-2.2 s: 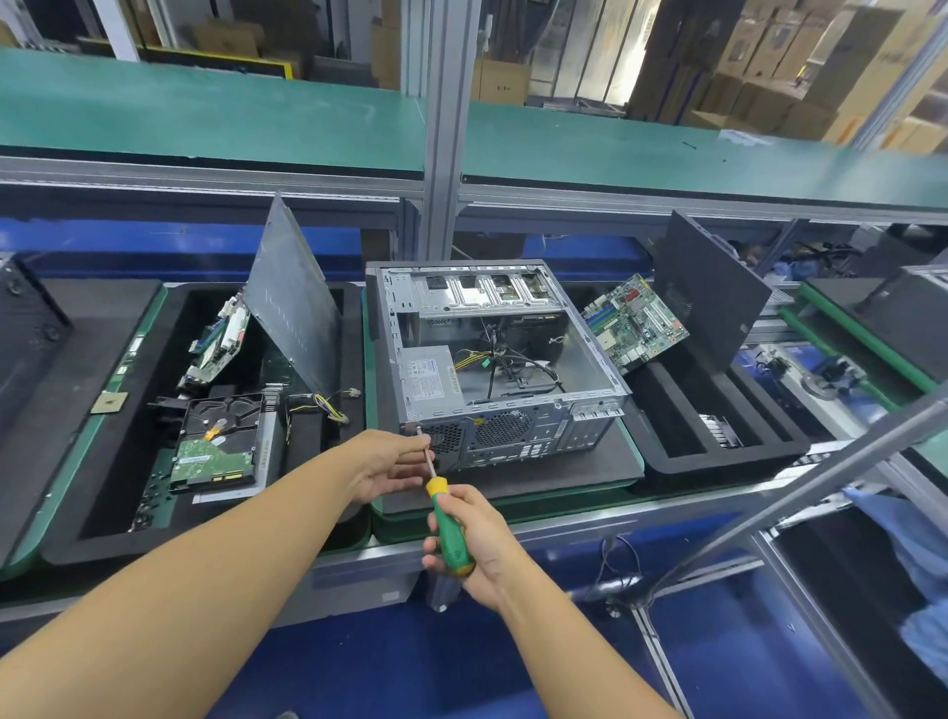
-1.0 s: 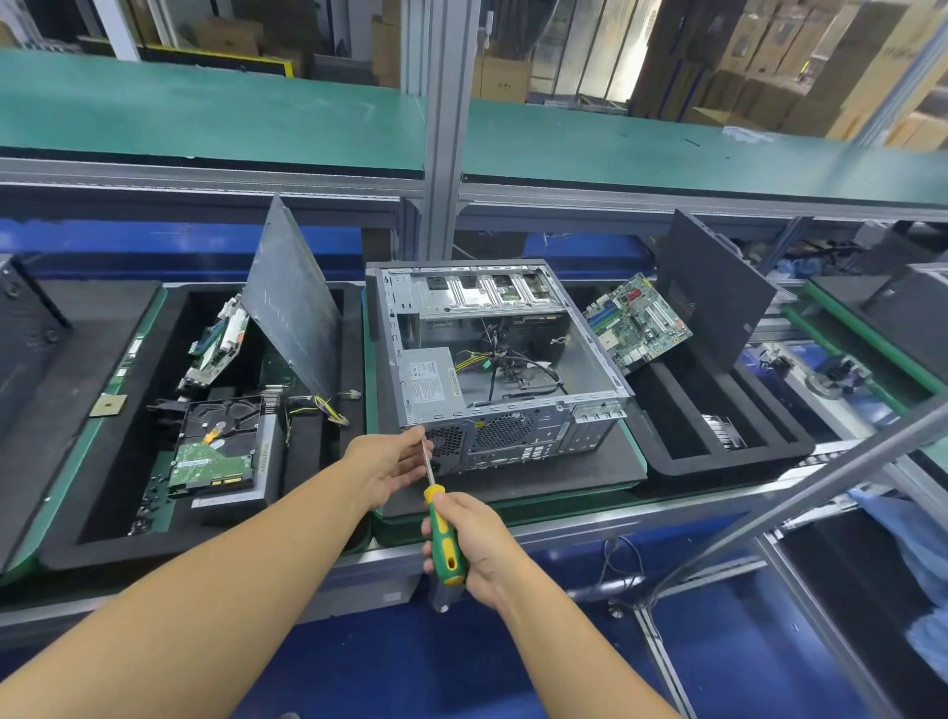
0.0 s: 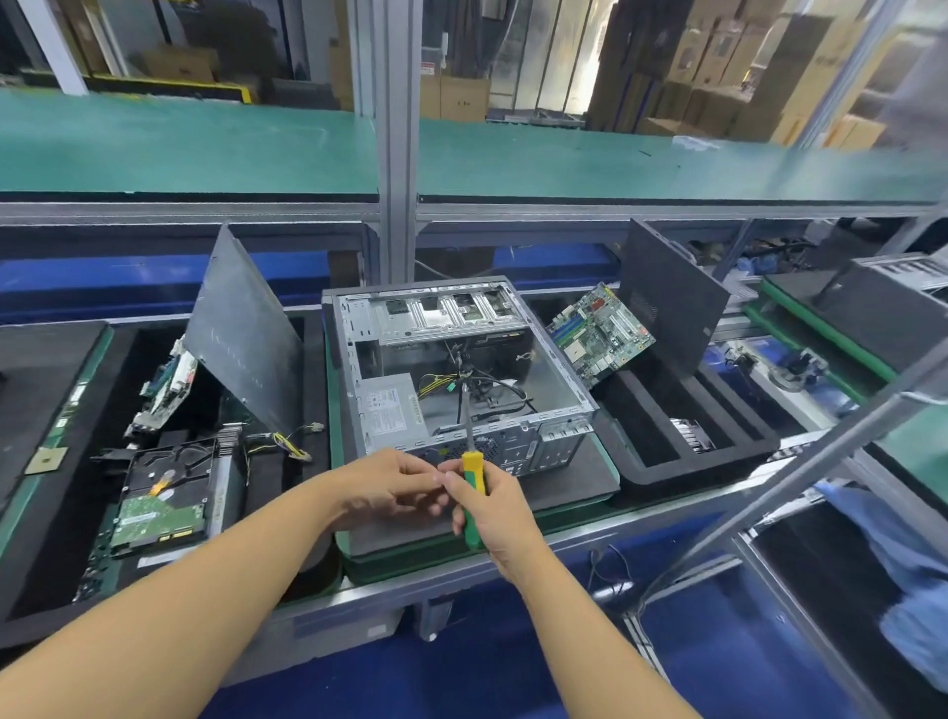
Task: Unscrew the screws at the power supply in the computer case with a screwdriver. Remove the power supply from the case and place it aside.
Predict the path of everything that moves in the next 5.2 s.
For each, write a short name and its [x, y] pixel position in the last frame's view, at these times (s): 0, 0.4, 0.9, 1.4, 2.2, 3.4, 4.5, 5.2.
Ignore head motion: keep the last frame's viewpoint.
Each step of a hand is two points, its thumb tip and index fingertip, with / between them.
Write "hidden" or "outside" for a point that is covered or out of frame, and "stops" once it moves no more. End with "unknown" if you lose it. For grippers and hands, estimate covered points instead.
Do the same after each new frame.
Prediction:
green and yellow screwdriver: [472, 482] [540, 458] [657, 435] [657, 416] [616, 394] [474, 426] [485, 436] [485, 436]
left hand: [453, 475]/[446, 498] [518, 429]/[508, 457] [541, 446]/[534, 412] [540, 433]/[530, 426] [521, 395]/[515, 403] [411, 408]/[406, 371] [392, 473]/[384, 380] [383, 430]/[392, 366]
right hand: [442, 476]/[438, 472] [515, 449]/[516, 453] [646, 440]/[649, 446] [652, 425]/[651, 427] [610, 378]/[596, 379] [493, 413]/[485, 412] [392, 404]/[377, 377] [404, 441]/[372, 365]

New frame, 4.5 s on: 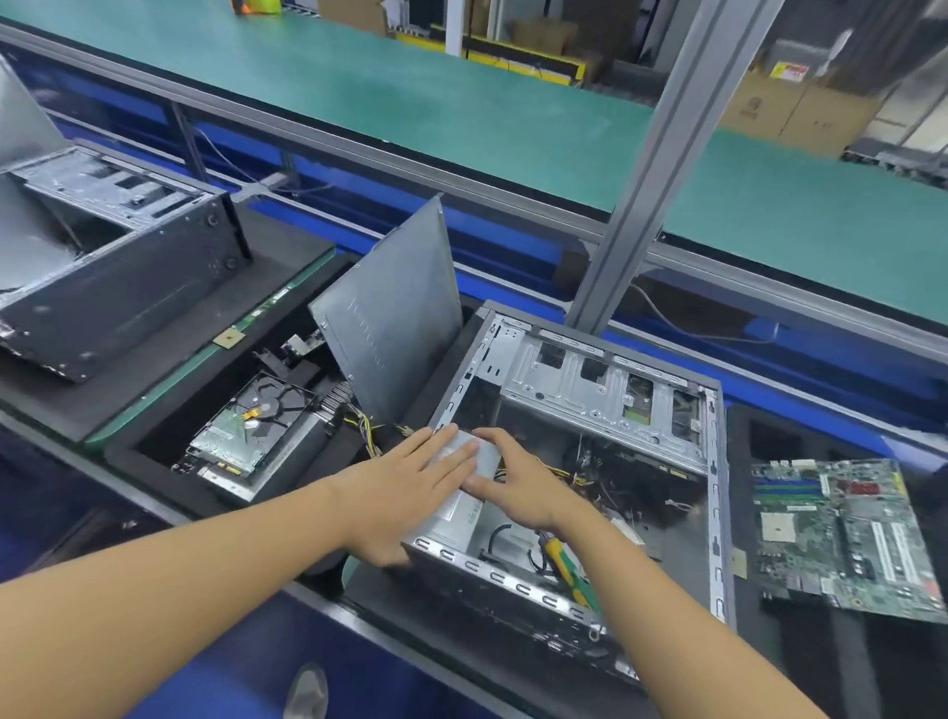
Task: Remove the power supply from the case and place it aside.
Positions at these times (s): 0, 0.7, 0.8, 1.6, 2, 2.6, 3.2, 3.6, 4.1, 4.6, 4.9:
grey metal power supply: [461, 489] [448, 483] [446, 482] [518, 455] [570, 344] [453, 314] [519, 407] [528, 453] [500, 463] [477, 448] [459, 464]
bundle of yellow and black cables: [581, 486] [581, 486] [581, 486] [581, 486] [581, 486] [522, 444] [567, 491] stops
left hand: [413, 556]/[465, 447] [423, 508]/[483, 437] [424, 517]/[480, 443] [506, 436]/[496, 377] [562, 441]/[550, 244] [434, 315]/[395, 217] [517, 453]/[480, 337] [532, 528]/[496, 418] [469, 517]/[471, 418] [492, 500]/[482, 483] [425, 431]/[429, 442]
right hand: [459, 479]/[470, 432] [439, 535]/[468, 418] [436, 537]/[458, 410] [522, 493]/[560, 359] [594, 343]/[636, 280] [534, 465]/[542, 410] [595, 404]/[562, 429] [536, 416]/[539, 429] [484, 455]/[531, 429] [471, 457]/[512, 423] [473, 443]/[502, 407]

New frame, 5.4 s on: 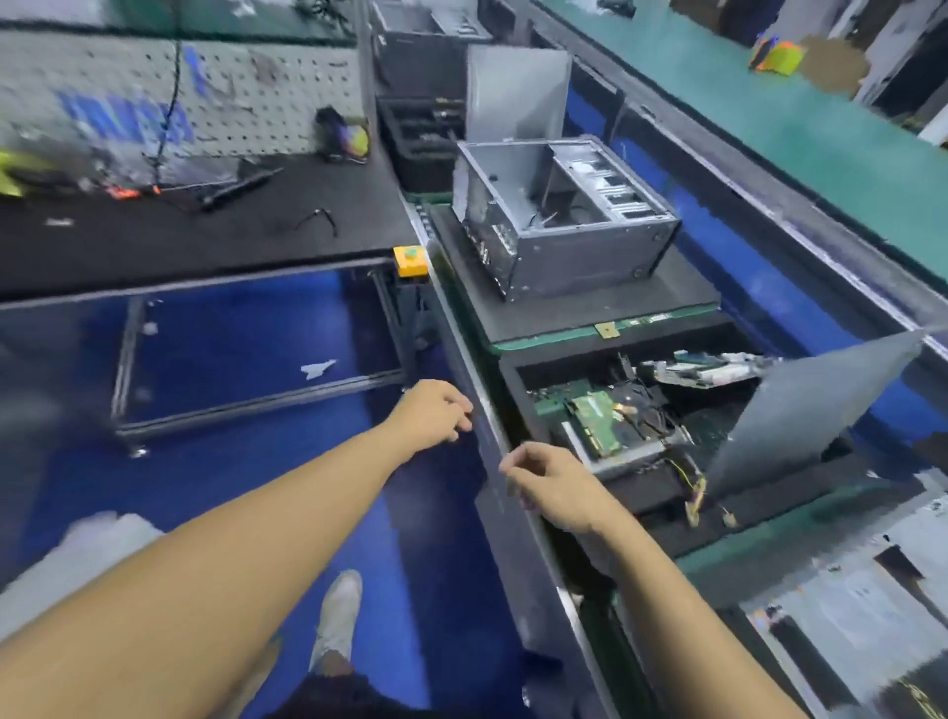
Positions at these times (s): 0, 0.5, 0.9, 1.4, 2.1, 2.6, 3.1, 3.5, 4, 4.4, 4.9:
black-handled cutting pliers: [318, 218] [318, 218] [318, 218] [318, 218] [324, 233] [367, 244] [511, 328] [786, 458] outside outside outside
left hand: [451, 409]/[469, 415] [295, 312]/[302, 316] [291, 244]/[300, 249] [295, 237]/[300, 234] [304, 243]/[302, 247] [328, 258]/[321, 255] [466, 311]/[454, 318] [706, 424]/[693, 431] outside outside outside
right hand: [507, 469]/[504, 478] [392, 360]/[387, 366] [391, 345]/[381, 345] [359, 340]/[345, 331] [334, 312]/[322, 306] [366, 284]/[365, 286] [483, 327]/[487, 310] [727, 458]/[734, 405] outside outside outside

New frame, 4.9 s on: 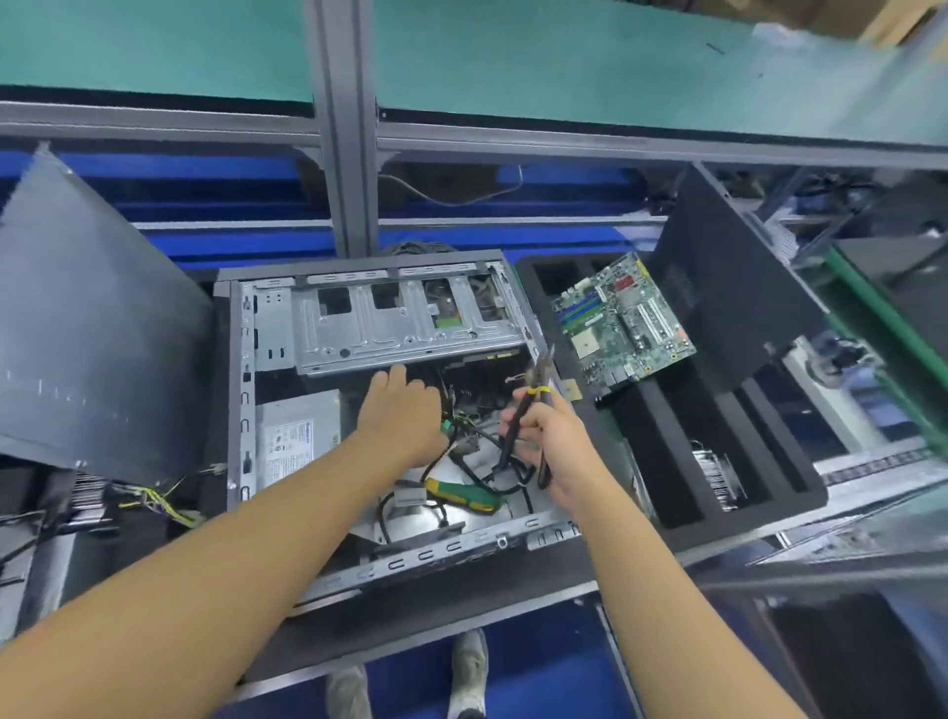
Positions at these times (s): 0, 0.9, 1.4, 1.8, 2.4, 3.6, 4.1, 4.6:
black-handled cutting pliers: [533, 412] [508, 415] [525, 436] [484, 451] [473, 447] [441, 443] stops
bundle of yellow and black cables: [467, 433] [456, 410] [455, 396] [456, 380] [456, 379] [452, 376] stops
left hand: [448, 426]/[424, 408] [446, 397]/[420, 411] [438, 391]/[431, 414] [441, 391]/[435, 399] [448, 383]/[448, 402] [451, 353]/[454, 391] [451, 369]/[462, 397] [439, 371]/[450, 387]
right hand: [521, 420]/[511, 398] [492, 429]/[477, 412] [514, 444]/[487, 439] [473, 460]/[447, 462] [464, 452]/[434, 461] [431, 444]/[410, 431] [439, 451]/[416, 435] [440, 456]/[422, 440]

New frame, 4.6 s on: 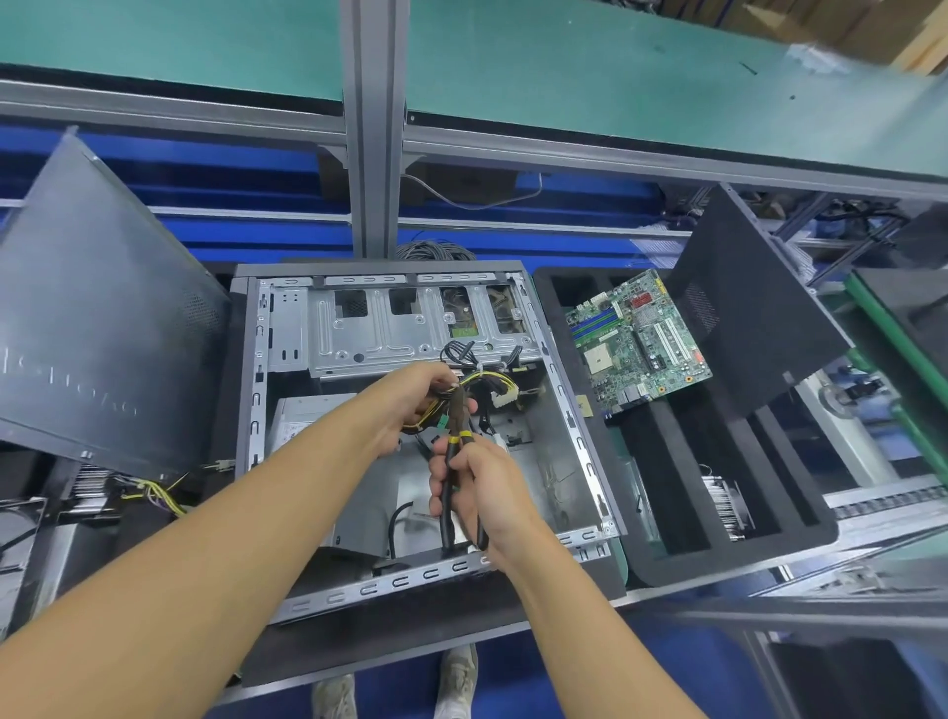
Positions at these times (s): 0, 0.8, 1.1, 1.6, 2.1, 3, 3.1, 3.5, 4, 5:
black-handled cutting pliers: [459, 457] [466, 443] [499, 458] [566, 436] [573, 419] [576, 434] [578, 428] [587, 430] [560, 412] [509, 430]
bundle of yellow and black cables: [468, 385] [465, 386] [458, 409] [470, 427] [474, 438] [503, 439] [496, 439] [480, 416] [453, 419] [438, 417]
left hand: [454, 383]/[464, 401] [447, 389]/[458, 401] [456, 383]/[457, 407] [453, 417]/[444, 426] [454, 345]/[465, 358] [505, 419]/[504, 397] [488, 445]/[490, 408] [477, 407]/[468, 412] [457, 377]/[446, 372] [429, 382]/[434, 329]
right hand: [451, 472]/[434, 454] [446, 433]/[450, 454] [470, 443]/[475, 454] [541, 428]/[546, 423] [549, 414]/[551, 409] [564, 452]/[567, 444] [569, 442]/[567, 437] [564, 428]/[560, 418] [542, 406]/[530, 403] [491, 453]/[488, 441]

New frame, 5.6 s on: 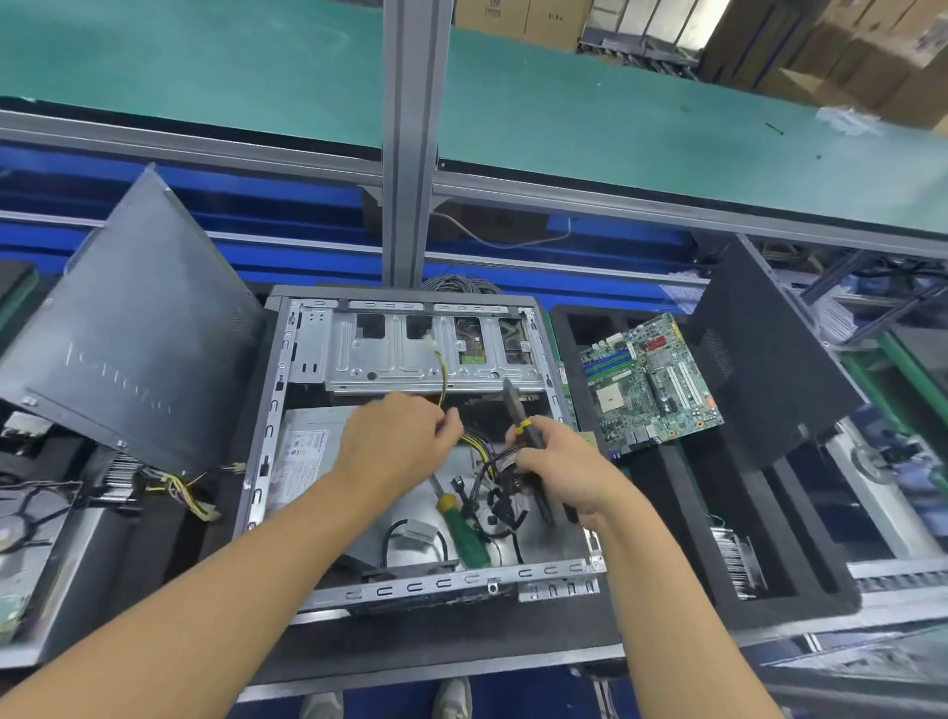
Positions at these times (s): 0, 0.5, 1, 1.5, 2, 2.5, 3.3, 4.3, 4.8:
black-handled cutting pliers: [529, 445] [528, 438] [553, 451] [590, 445] [510, 469] [513, 469] [509, 474] [548, 444] [535, 450]
bundle of yellow and black cables: [474, 452] [460, 436] [453, 421] [470, 410] [463, 402] [468, 400] [467, 405] [475, 418] [482, 435]
left hand: [452, 409]/[421, 447] [477, 460]/[477, 464] [448, 404]/[468, 422] [471, 388]/[465, 393] [482, 383]/[480, 395] [481, 386]/[483, 396] [487, 396]/[481, 410] [486, 406]/[481, 408] [491, 441]/[480, 435]
right hand: [513, 459]/[505, 446] [499, 428]/[501, 432] [533, 432]/[527, 444] [575, 451]/[582, 475] [501, 431]/[484, 460] [499, 430]/[484, 460] [495, 437]/[482, 465] [522, 421]/[525, 432] [503, 443]/[514, 438]

